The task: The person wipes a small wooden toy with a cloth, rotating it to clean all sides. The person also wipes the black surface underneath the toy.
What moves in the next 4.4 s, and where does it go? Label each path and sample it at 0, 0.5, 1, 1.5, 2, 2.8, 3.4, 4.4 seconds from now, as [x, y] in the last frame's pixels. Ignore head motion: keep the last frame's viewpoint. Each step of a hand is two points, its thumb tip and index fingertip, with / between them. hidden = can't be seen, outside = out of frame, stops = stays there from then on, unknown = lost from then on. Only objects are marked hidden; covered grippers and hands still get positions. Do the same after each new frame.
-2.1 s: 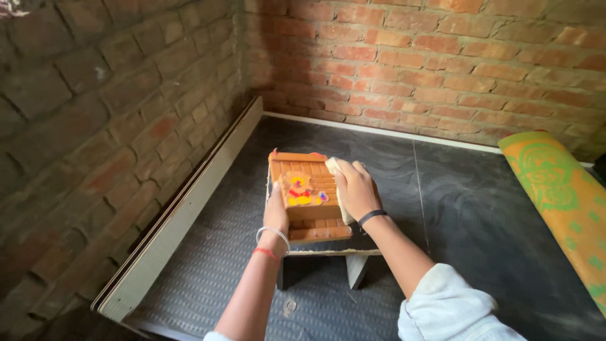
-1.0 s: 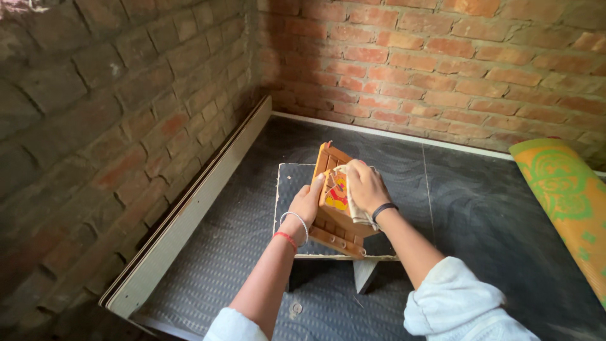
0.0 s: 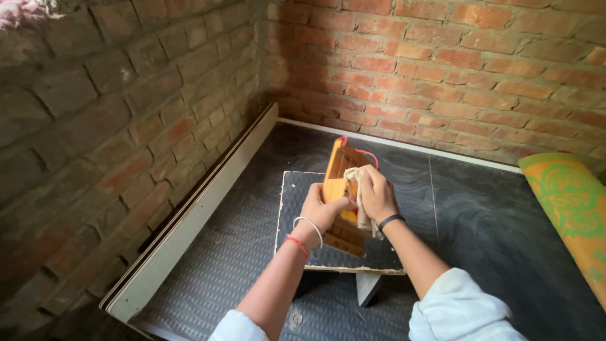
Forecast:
wooden key holder with cartoon bear: [345, 199] [352, 223] [354, 228] [351, 195] [348, 202] [339, 204] [346, 194] [348, 198]
cream cloth: [362, 201] [374, 214] [366, 182] [357, 171] [342, 172] [330, 173] [367, 173] [366, 176]
left hand: [350, 202]/[334, 188] [349, 201]/[339, 204] [343, 222]/[342, 203] [342, 190]/[336, 168] [337, 174]/[327, 160] [326, 176]/[326, 167] [332, 178]/[328, 169] [329, 184]/[329, 171]
right hand: [363, 171]/[359, 173] [372, 185]/[371, 187] [357, 176]/[364, 152] [347, 167]/[342, 147] [334, 162]/[333, 144] [329, 161]/[327, 153] [360, 151]/[363, 148] [365, 162]/[365, 154]

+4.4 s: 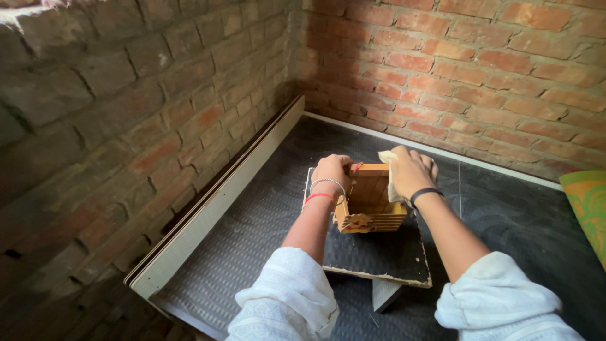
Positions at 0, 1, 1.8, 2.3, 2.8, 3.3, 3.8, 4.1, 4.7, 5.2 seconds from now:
wooden key holder with cartoon bear: [371, 197] [372, 213] [375, 207] [359, 211] [348, 214] [344, 224] [345, 207] [338, 210] [335, 220] [333, 233]
cream cloth: [392, 176] [354, 169] [427, 185] [408, 165] [329, 205] [331, 209] [347, 205] [336, 208] [329, 221] [343, 217]
left hand: [353, 182]/[354, 169] [358, 187]/[360, 182] [358, 191]/[352, 188] [327, 202]/[322, 199] [319, 205]/[316, 191] [312, 214]/[311, 206] [322, 205]/[319, 197] [311, 208]/[308, 200] [311, 212]/[307, 205] [307, 226]/[305, 219]
right hand: [391, 162]/[393, 154] [359, 176]/[359, 165] [439, 160]/[440, 156] [423, 148]/[427, 136] [332, 209]/[327, 203] [332, 213]/[329, 210] [353, 210]/[346, 207] [341, 215]/[333, 207] [334, 225]/[331, 215] [349, 212]/[346, 203]

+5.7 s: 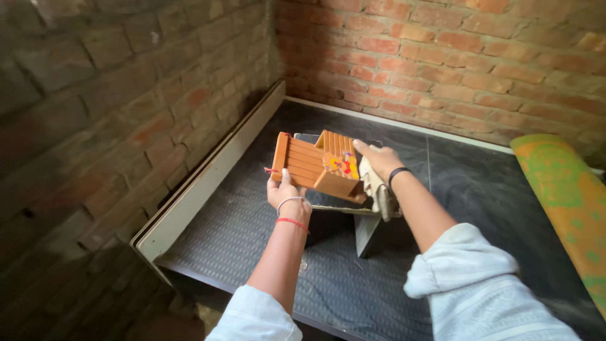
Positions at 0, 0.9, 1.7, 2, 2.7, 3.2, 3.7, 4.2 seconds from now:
wooden key holder with cartoon bear: [319, 167] [334, 170] [339, 155] [342, 162] [336, 195] [328, 215] [330, 229] [330, 222]
cream cloth: [375, 188] [365, 207] [368, 199] [369, 207] [363, 236] [377, 232] [346, 248] [338, 202]
small black-topped stool: [343, 172] [343, 172] [333, 179] [331, 178] [336, 207] [343, 219] [336, 215] [336, 215]
left hand: [283, 170]/[282, 168] [304, 175]/[300, 169] [320, 201]/[323, 213] [318, 207]/[318, 210] [315, 242]/[316, 246] [309, 256]/[304, 263] [303, 218]/[258, 221] [297, 227]/[304, 212]
right hand: [356, 145]/[365, 156] [343, 192]/[365, 142] [343, 182]/[345, 169] [346, 189]/[350, 178] [337, 222]/[339, 207] [337, 234]/[333, 228] [326, 226]/[322, 208] [327, 216]/[327, 199]

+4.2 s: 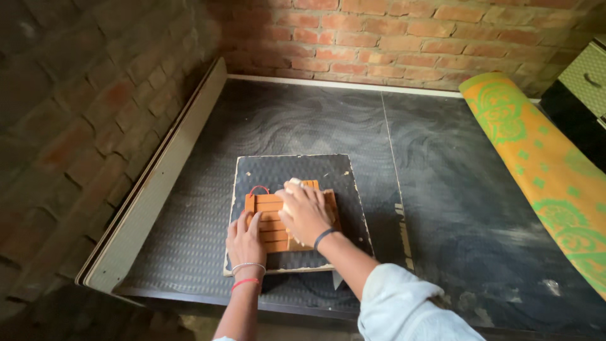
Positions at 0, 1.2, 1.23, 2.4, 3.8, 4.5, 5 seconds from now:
wooden key holder with cartoon bear: [289, 218] [284, 212] [284, 212] [287, 202] stops
cream cloth: [293, 197] [304, 189] [305, 189] [313, 226] [329, 243] [332, 239] [326, 218]
left hand: [253, 232]/[258, 214] [251, 227]/[259, 207] [252, 226]/[260, 207] [302, 225]/[291, 198] stops
right hand: [283, 215]/[279, 196] [303, 171]/[306, 161] [305, 173]/[309, 162] [301, 213]/[289, 210] [316, 224]/[303, 222] [319, 223]/[310, 218] [310, 198]/[304, 194]

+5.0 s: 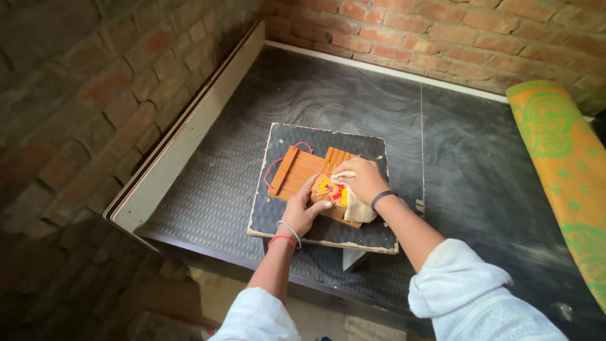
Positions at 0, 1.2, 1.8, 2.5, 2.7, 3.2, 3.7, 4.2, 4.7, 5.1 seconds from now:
wooden key holder with cartoon bear: [317, 182] [324, 183] [343, 170] [339, 163] [338, 157] [328, 170] [328, 168] [329, 170] [329, 209] [326, 198]
cream cloth: [354, 201] [364, 203] [358, 184] [354, 178] [349, 181] [350, 179] [356, 202] [394, 174] [360, 212] [375, 206]
left hand: [330, 206]/[319, 178] [339, 166]/[325, 175] [327, 156]/[338, 158] [321, 154]/[333, 150] [318, 149]/[328, 147] [275, 145]/[332, 161] [306, 159]/[320, 157] [291, 165]/[306, 166] [297, 164]/[313, 177] [296, 163]/[312, 175]
right hand: [341, 179]/[335, 173] [367, 182]/[360, 171] [361, 156]/[358, 144] [359, 146]/[355, 135] [352, 157]/[345, 145] [349, 151]/[344, 141] [356, 177]/[348, 164] [383, 132]/[381, 121] [327, 211]/[317, 207] [354, 201]/[341, 208]

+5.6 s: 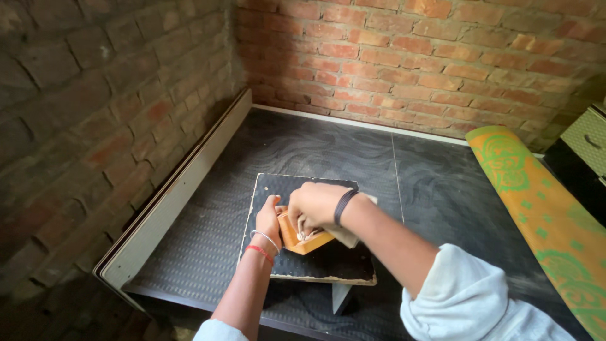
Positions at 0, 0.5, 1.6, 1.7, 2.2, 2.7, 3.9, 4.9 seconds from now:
wooden key holder with cartoon bear: [303, 231] [311, 222] [301, 220] [304, 217] [304, 212] [323, 211] [314, 214] [303, 207]
cream cloth: [339, 231] [352, 225] [338, 214] [341, 209] [351, 209] [338, 183] [308, 182] [310, 207]
left hand: [276, 196]/[292, 206] [282, 189]/[292, 199] [272, 182]/[289, 196] [276, 185]/[295, 196] [268, 187]/[285, 191] [302, 190]/[316, 189] [284, 184]/[301, 186] [274, 182]/[285, 189]
right hand: [311, 228]/[300, 229] [328, 225]/[319, 222] [312, 197]/[301, 196] [320, 195]/[310, 194] [344, 174]/[340, 172] [336, 181]/[335, 179] [307, 190]/[304, 185] [305, 202]/[302, 196]

